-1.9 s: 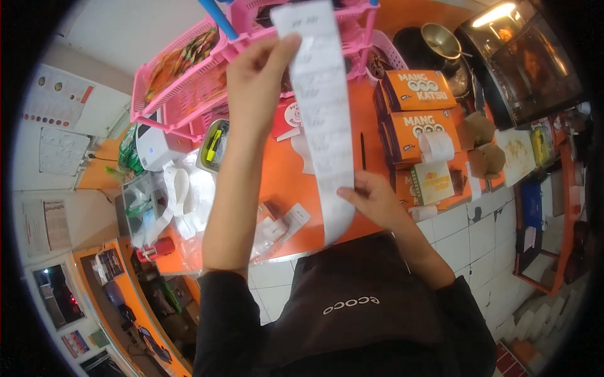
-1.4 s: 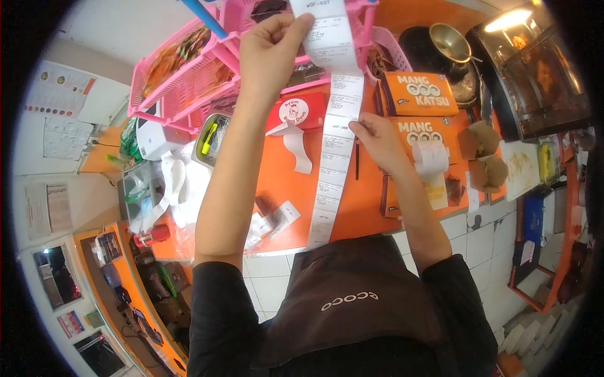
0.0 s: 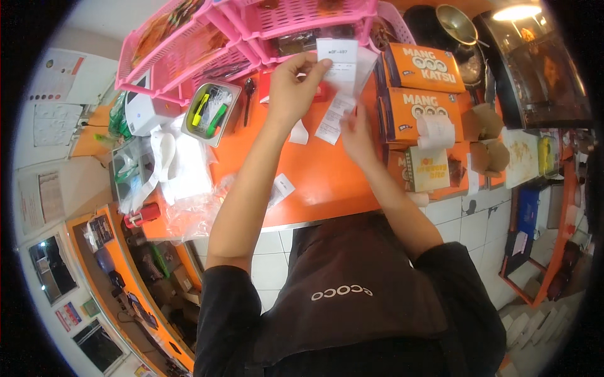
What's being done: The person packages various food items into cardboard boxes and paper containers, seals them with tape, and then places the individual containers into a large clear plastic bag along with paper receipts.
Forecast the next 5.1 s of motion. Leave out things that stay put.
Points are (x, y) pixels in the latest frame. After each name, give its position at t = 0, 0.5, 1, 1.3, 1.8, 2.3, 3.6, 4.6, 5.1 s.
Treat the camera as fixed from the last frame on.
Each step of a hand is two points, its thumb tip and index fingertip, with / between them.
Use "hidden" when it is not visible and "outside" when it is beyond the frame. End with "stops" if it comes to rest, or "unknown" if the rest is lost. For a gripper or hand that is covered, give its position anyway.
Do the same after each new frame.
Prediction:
long white order label strip: (342, 92) (333, 123) stops
large clear plastic bag: (187, 170) (187, 170) (187, 170) (187, 170) (187, 170) (187, 166) (253, 231) (346, 248) (342, 260)
left hand: (329, 65)/(328, 66) (367, 171)/(370, 151) (357, 375)/(369, 335) (334, 269)/(328, 244) (185, 206)/(181, 202) (183, 185)/(181, 183) (188, 240)/(190, 225) (283, 259)/(276, 262) (315, 268)/(319, 263)
right hand: (343, 120)/(352, 99) (370, 211)/(369, 213) (343, 229)/(342, 222) (322, 225)/(324, 221) (225, 196)/(224, 191) (182, 185)/(181, 182) (336, 213)/(316, 190) (402, 241)/(401, 242) (365, 263)/(363, 253)

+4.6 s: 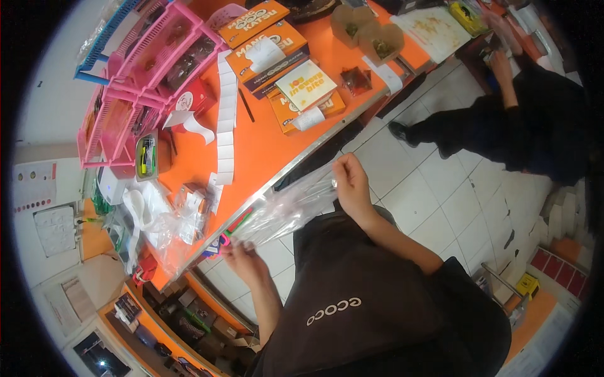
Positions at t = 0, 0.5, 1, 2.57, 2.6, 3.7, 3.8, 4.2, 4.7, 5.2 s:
large clear plastic bag: (288, 205) (297, 222) (313, 223) (245, 171) (245, 172) (229, 148) stops
brown paper food box: (382, 42) (382, 42) (382, 42) (382, 42) (382, 42) (412, 46) (405, 44) (287, 181) (259, 173) (262, 173)
left hand: (234, 240)/(230, 246) (268, 238)/(265, 230) (283, 258)/(284, 256) (232, 220)/(216, 193) (234, 219)/(219, 192) (216, 181)/(193, 171) (232, 171)/(199, 157) (277, 205)/(248, 165) (252, 198)/(228, 178) (254, 193)/(244, 179)
right hand: (331, 167)/(333, 169) (317, 212)/(310, 204) (351, 211)/(339, 203) (247, 144)/(241, 119) (233, 135)/(229, 112) (428, 39)/(425, 39) (425, 32)/(420, 33) (284, 148)/(281, 144) (266, 182)/(255, 156) (256, 173)/(249, 147)

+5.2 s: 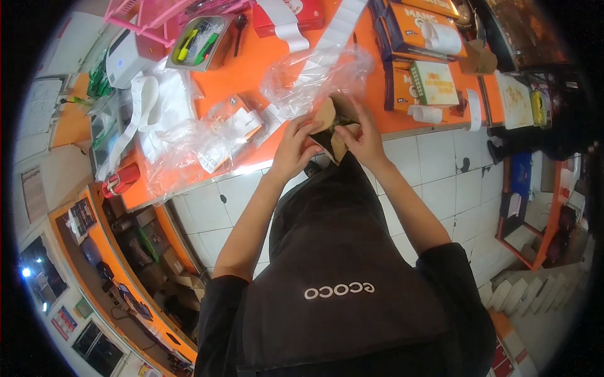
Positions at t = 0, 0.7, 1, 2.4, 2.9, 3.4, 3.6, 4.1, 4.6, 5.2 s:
brown paper food box: (334, 127) (338, 130) (334, 123) (330, 120) (331, 120) (337, 123) (343, 126) (340, 119) (318, 125) (318, 125)
left hand: (319, 145)/(317, 124) (327, 136)/(326, 114) (331, 133)/(325, 112) (334, 130)/(326, 116) (327, 126)/(323, 127) (324, 122)/(309, 107) (329, 134)/(313, 113) (333, 129)/(311, 107) (136, 98)/(126, 93) (128, 90)/(134, 86)
right hand: (340, 128)/(350, 97) (341, 136)/(349, 108) (346, 140)/(352, 121) (342, 118)/(342, 109) (342, 120)/(335, 117) (355, 117)/(356, 103) (361, 126)/(362, 105) (356, 120)/(363, 102) (286, 66)/(284, 57) (148, 109)/(153, 93)

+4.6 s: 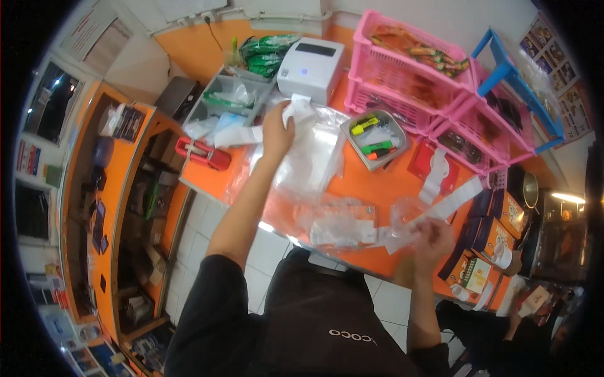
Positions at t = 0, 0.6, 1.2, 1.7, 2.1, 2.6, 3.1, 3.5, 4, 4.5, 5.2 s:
curled white printed label strip: (283, 121) (302, 145) (305, 134) (312, 138) (313, 131) (306, 125) (308, 135) (308, 148) (306, 148) (303, 140) (302, 151)
small white sticker label: hidden (284, 175) (289, 153) (295, 151) (301, 150) (324, 142) hidden hidden hidden hidden hidden
small white sticker label: hidden (286, 188) (293, 167) (298, 164) (306, 162) (329, 153) hidden hidden hidden hidden hidden
left hand: (295, 119)/(290, 105) (298, 108)/(302, 109) (305, 110)/(310, 109) (311, 127)/(316, 128) (302, 123)/(310, 128) (292, 121)/(302, 125) (292, 135)/(302, 138) (288, 163)/(303, 153) (289, 165)/(303, 152) (279, 139)/(287, 115) (294, 153)/(301, 150)
right hand: (423, 223)/(425, 215) (302, 144)/(317, 137) (301, 146)/(314, 135) (311, 147)/(320, 135) (318, 148)/(319, 141) (339, 155)/(346, 149) (307, 171)/(318, 159) (315, 171)/(324, 161) (313, 173)/(317, 165) (304, 182)/(310, 176) (306, 176)/(314, 171)

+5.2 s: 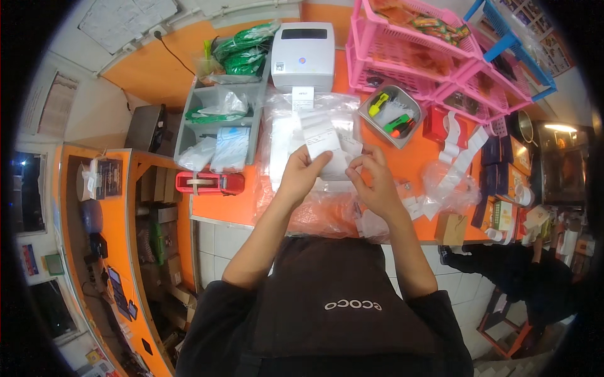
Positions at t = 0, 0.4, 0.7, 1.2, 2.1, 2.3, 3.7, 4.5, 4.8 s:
brown paper food box: (451, 228) (451, 228) (451, 228) (451, 228) (451, 228) (452, 229) (476, 223) stops
curled white printed label strip: (325, 146) (319, 145) (311, 145) (294, 139) (287, 138) stops
small white sticker label: hidden hidden hidden hidden (464, 228) (462, 224) (505, 257) (511, 245) (510, 259)
clear sachet of green garnish: hidden hidden hidden hidden hidden hidden hidden (500, 145) (520, 218)
left hand: (330, 154)/(333, 148) (324, 150)/(330, 149) (321, 155)/(324, 152) (308, 157)/(311, 157) (440, 240)/(449, 226) (441, 246)/(448, 231) (415, 85)/(407, 80) (506, 162)/(507, 148) (529, 222)/(533, 208)
right hand: (349, 175)/(354, 167) (345, 176)/(348, 160) (340, 179)/(341, 169) (333, 179)/(336, 173) (470, 233)/(468, 225) (467, 228)/(464, 220) (509, 258)/(509, 260) (515, 245)/(514, 247) (514, 259)/(512, 260)

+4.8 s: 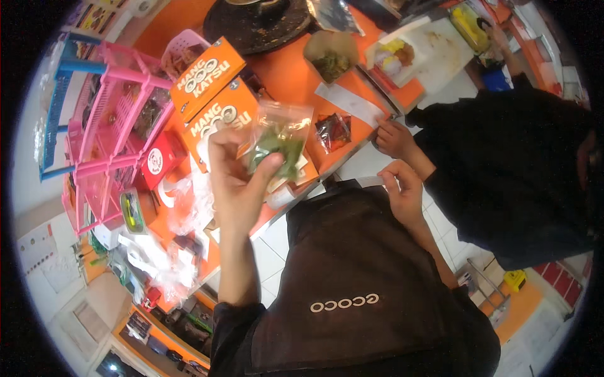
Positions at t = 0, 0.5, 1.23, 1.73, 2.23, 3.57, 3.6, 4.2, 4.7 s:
brown paper food box: (331, 57) (331, 57) (323, 59) (243, 215) (257, 241) (212, 245) stops
small white sticker label: (372, 181) (397, 190) (397, 190) (374, 178) (353, 174) (273, 190) (282, 192) (317, 186) (407, 196)
clear sachet of green garnish: (279, 146) (337, 130) (335, 129) (335, 129) (335, 129) (335, 129) (335, 129) (335, 129) hidden
clear sachet of green garnish: hidden hidden hidden hidden hidden hidden hidden (148, 143) (325, 139)
left hand: (278, 153)/(249, 134) (336, 129)/(324, 111) (311, 82)/(320, 77) (203, 228)/(204, 210) (245, 263)/(245, 254) (161, 122)/(151, 119) (163, 118)/(152, 115) (148, 151)/(148, 145) (315, 137)/(338, 121)
right hand: (383, 173)/(383, 176) (412, 186)/(407, 187) (410, 188)/(408, 188) (388, 174)/(387, 175) (367, 168)/(364, 169) (291, 189)/(289, 185) (300, 193)/(298, 189) (337, 184)/(332, 185) (430, 201)/(422, 201)

